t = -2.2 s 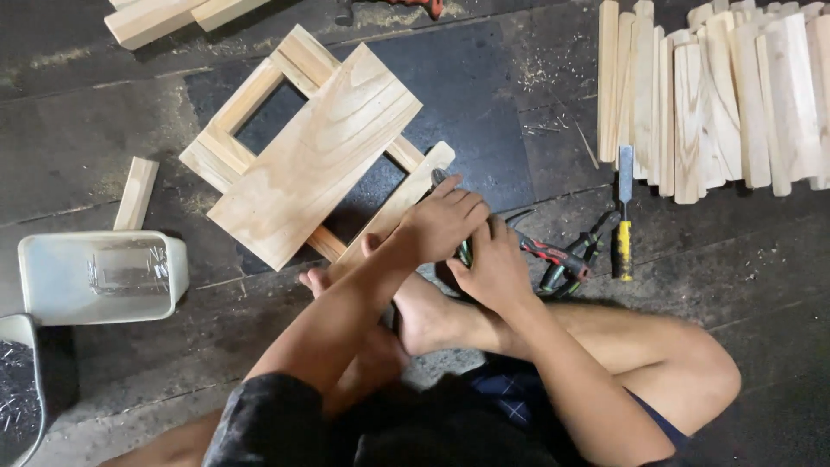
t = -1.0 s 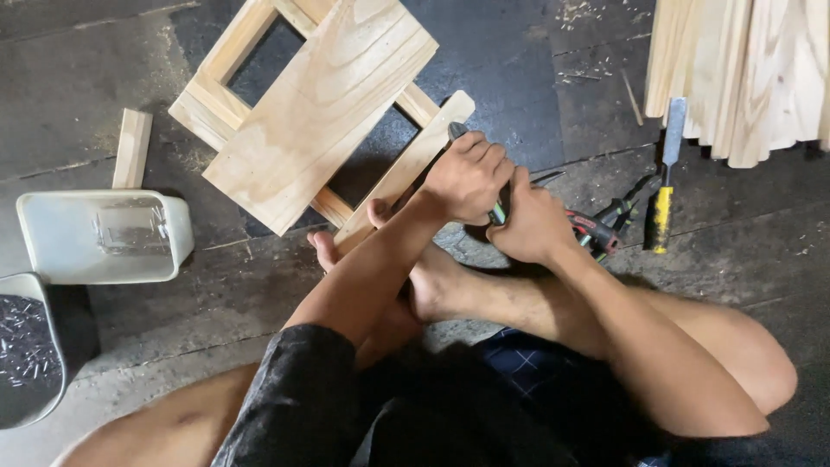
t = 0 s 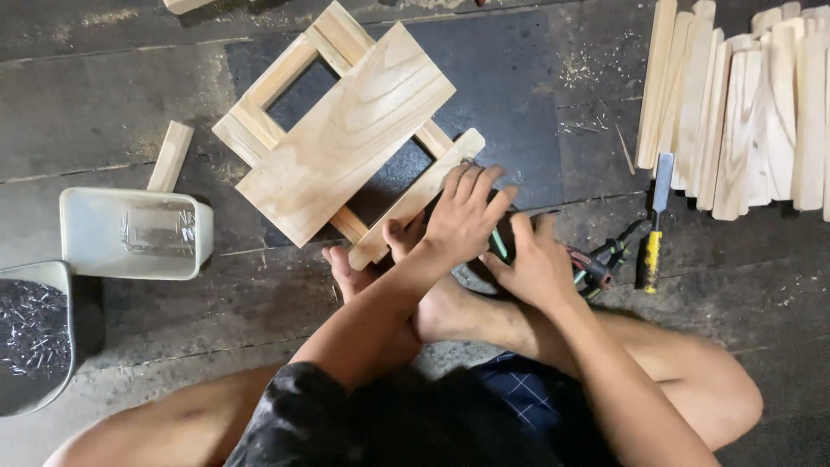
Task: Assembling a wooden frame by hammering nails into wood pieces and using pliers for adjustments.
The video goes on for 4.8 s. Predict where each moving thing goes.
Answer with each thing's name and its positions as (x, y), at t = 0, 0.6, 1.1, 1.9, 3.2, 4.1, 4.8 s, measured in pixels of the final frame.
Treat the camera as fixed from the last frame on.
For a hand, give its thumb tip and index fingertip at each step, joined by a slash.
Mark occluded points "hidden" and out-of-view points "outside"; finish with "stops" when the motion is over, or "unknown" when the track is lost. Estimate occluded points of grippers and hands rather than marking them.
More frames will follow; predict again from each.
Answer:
green and black cutting pliers: (488, 214) (475, 199) (467, 193) (438, 178) (456, 142) (465, 147) (471, 144)
yellow-handled chisel: (655, 223) (655, 223) (655, 223) (677, 198) (583, 208) (590, 192) (592, 172)
wooden frame with wide board on top: (345, 136) (345, 136) (345, 136) (342, 141) (391, 106) (394, 116) (396, 121)
left hand: (496, 202)/(509, 185) (476, 191)/(461, 179) (459, 184)/(451, 176) (416, 180)/(424, 160) (468, 128)/(460, 104) (473, 129)/(467, 109) (479, 126)/(473, 109)
right hand: (486, 261)/(515, 227) (450, 270)/(480, 221) (421, 258)/(465, 236) (618, 202)/(662, 198) (583, 210)/(583, 201) (588, 196)/(596, 197) (605, 174)/(609, 173)

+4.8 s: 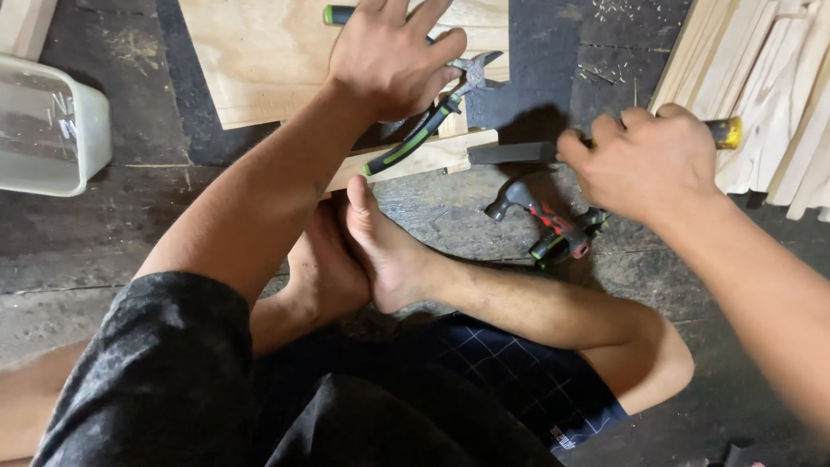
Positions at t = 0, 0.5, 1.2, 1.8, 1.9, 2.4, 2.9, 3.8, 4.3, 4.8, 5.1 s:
green and black cutting pliers: (441, 91) (441, 85) (441, 181) (458, 194) (459, 192) (464, 188) (469, 185) (477, 195) (476, 192) (481, 193) (492, 209)
yellow-handled chisel: (590, 145) (578, 155) (625, 194) (649, 181) stops
left hand: (452, 67)/(447, 41) (451, 53)/(446, 31) (444, 185)/(422, 165) (452, 183)/(450, 185) (453, 183)/(455, 189) (482, 177)/(474, 184) (472, 177)/(471, 191) (485, 190)/(476, 202) (512, 195)/(506, 191) (517, 184)/(508, 192) (528, 189)/(516, 195)
right hand: (598, 147)/(603, 146) (561, 143)/(578, 141) (553, 207)/(585, 172) (439, 287)/(481, 204) (438, 284)/(480, 204) (442, 260)/(486, 198) (443, 257)/(492, 194) (449, 261)/(496, 206) (459, 253)/(495, 215) (458, 258)/(498, 223) (479, 275)/(498, 234)

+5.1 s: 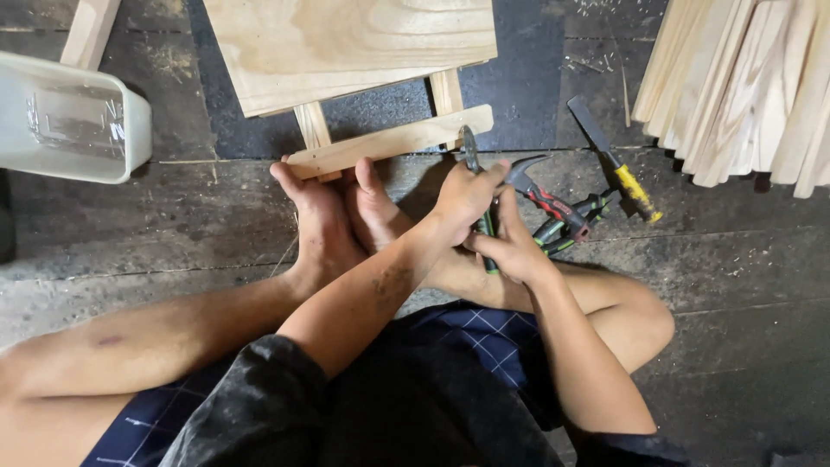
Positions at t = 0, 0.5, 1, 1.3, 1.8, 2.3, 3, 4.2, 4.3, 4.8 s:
green and black cutting pliers: (477, 184) (522, 169) (489, 177) (512, 166) (478, 183) (469, 177) (503, 179) (506, 153) stops
left hand: (509, 165)/(499, 175) (412, 163)/(399, 121) (406, 125)/(397, 119) (403, 124)/(398, 120) (403, 135)/(399, 124) (403, 134)/(397, 124) (400, 137)/(392, 130) (409, 160)/(406, 126) (408, 161)/(406, 127) (536, 156)/(553, 132)
right hand: (465, 243)/(483, 206) (501, 201)/(517, 174) (455, 216)/(479, 189) (468, 206)/(495, 192) (445, 222)/(469, 207) (444, 228)/(469, 210) (480, 225)/(496, 205) (517, 194)/(527, 167) (520, 193)/(528, 163) (535, 194)/(547, 162)

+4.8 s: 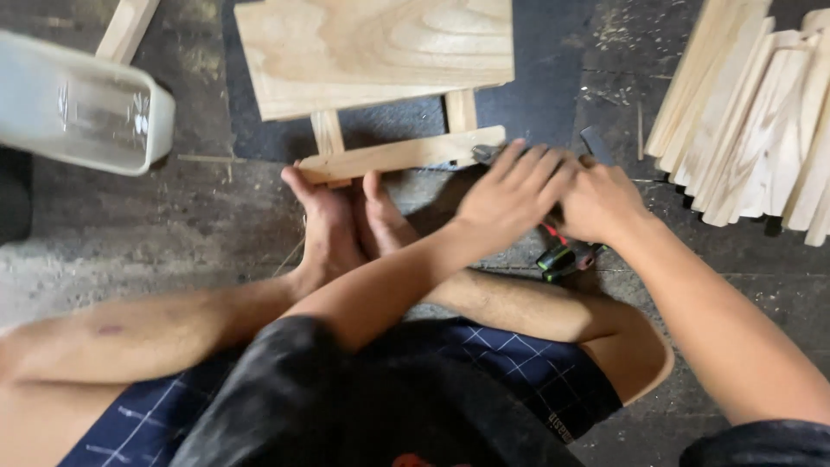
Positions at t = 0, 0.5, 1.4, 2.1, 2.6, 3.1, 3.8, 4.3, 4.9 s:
left hand: (552, 182)/(571, 159) (567, 155)/(553, 157) (553, 171)/(555, 161) (552, 179)/(548, 176) (558, 168)/(560, 158) (548, 172)/(549, 163) (550, 164)/(544, 165) (540, 167)/(541, 160) (546, 159)/(540, 159)
right hand: (549, 217)/(562, 185) (546, 188)/(584, 155) (566, 205)/(587, 182) (557, 212)/(580, 180) (544, 216)/(581, 160) (541, 213)/(572, 181) (531, 215)/(562, 184) (527, 214)/(558, 183) (514, 214)/(552, 177)

